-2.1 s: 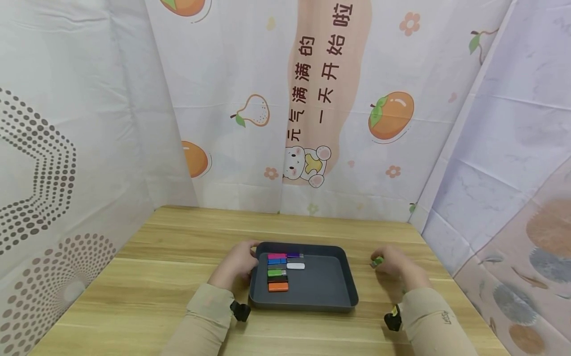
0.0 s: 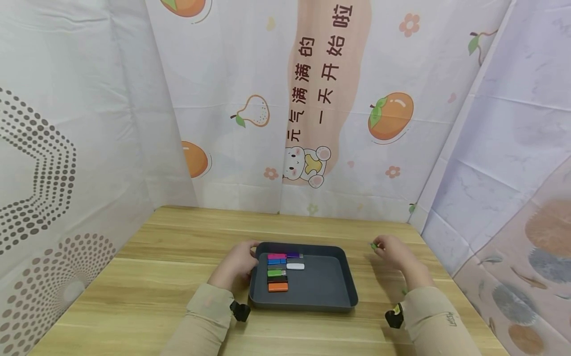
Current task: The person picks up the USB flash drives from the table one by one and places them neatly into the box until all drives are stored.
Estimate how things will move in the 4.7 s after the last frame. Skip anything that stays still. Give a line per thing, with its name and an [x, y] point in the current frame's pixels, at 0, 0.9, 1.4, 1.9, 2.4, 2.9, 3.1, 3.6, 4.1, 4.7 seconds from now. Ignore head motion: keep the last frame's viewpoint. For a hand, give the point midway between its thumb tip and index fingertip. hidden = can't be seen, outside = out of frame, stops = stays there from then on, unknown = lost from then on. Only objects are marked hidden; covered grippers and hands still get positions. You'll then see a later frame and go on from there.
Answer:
green USB drive with silver plug: [375, 247] [358, 233] [344, 232] [329, 236] [317, 243] [306, 252] [304, 255] [299, 263] [295, 269] [294, 271]
right hand: [375, 251] [357, 237] [342, 236] [325, 241] [313, 248] [304, 259] [301, 263] [297, 270] [293, 274] [292, 275]

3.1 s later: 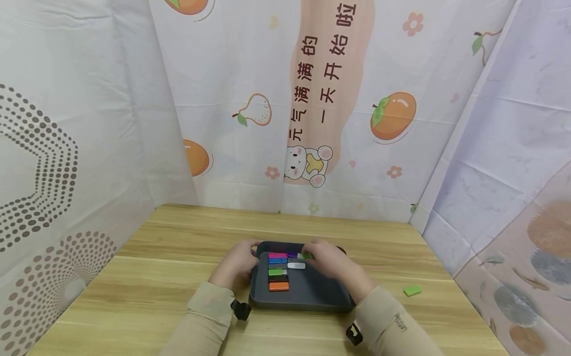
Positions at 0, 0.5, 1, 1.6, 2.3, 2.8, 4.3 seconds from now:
green USB drive with silver plug: [305, 255] [300, 262] [296, 268] stops
right hand: [303, 262] [298, 269] [294, 274] [293, 275] [292, 275] [297, 265] [357, 251]

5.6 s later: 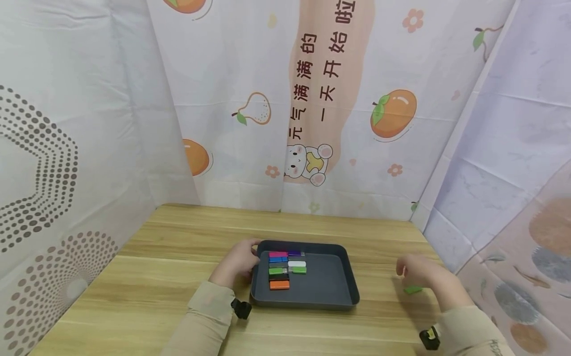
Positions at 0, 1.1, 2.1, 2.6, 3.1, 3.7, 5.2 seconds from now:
lime green capped USB drive: [413, 289] [402, 279] [400, 280] [397, 279] [393, 277] [387, 271] [348, 242]
right hand: [405, 282] [407, 284] [406, 286] [401, 284] [398, 283] [386, 275] [347, 247]

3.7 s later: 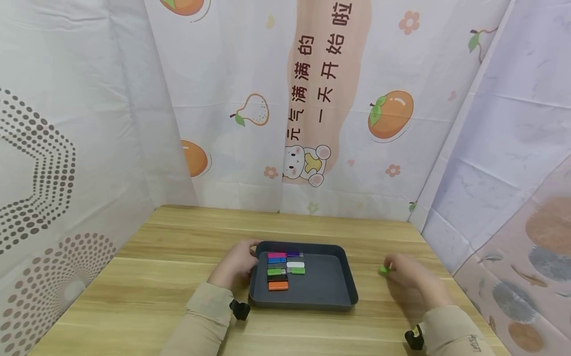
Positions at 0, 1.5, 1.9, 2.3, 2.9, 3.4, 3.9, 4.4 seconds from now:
lime green capped USB drive: [385, 271] [346, 242] [331, 245] [320, 250] [307, 258] [300, 265] [296, 273] [295, 275]
right hand: [385, 275] [345, 248] [332, 252] [322, 256] [308, 264] [300, 270] [296, 278] [295, 281]

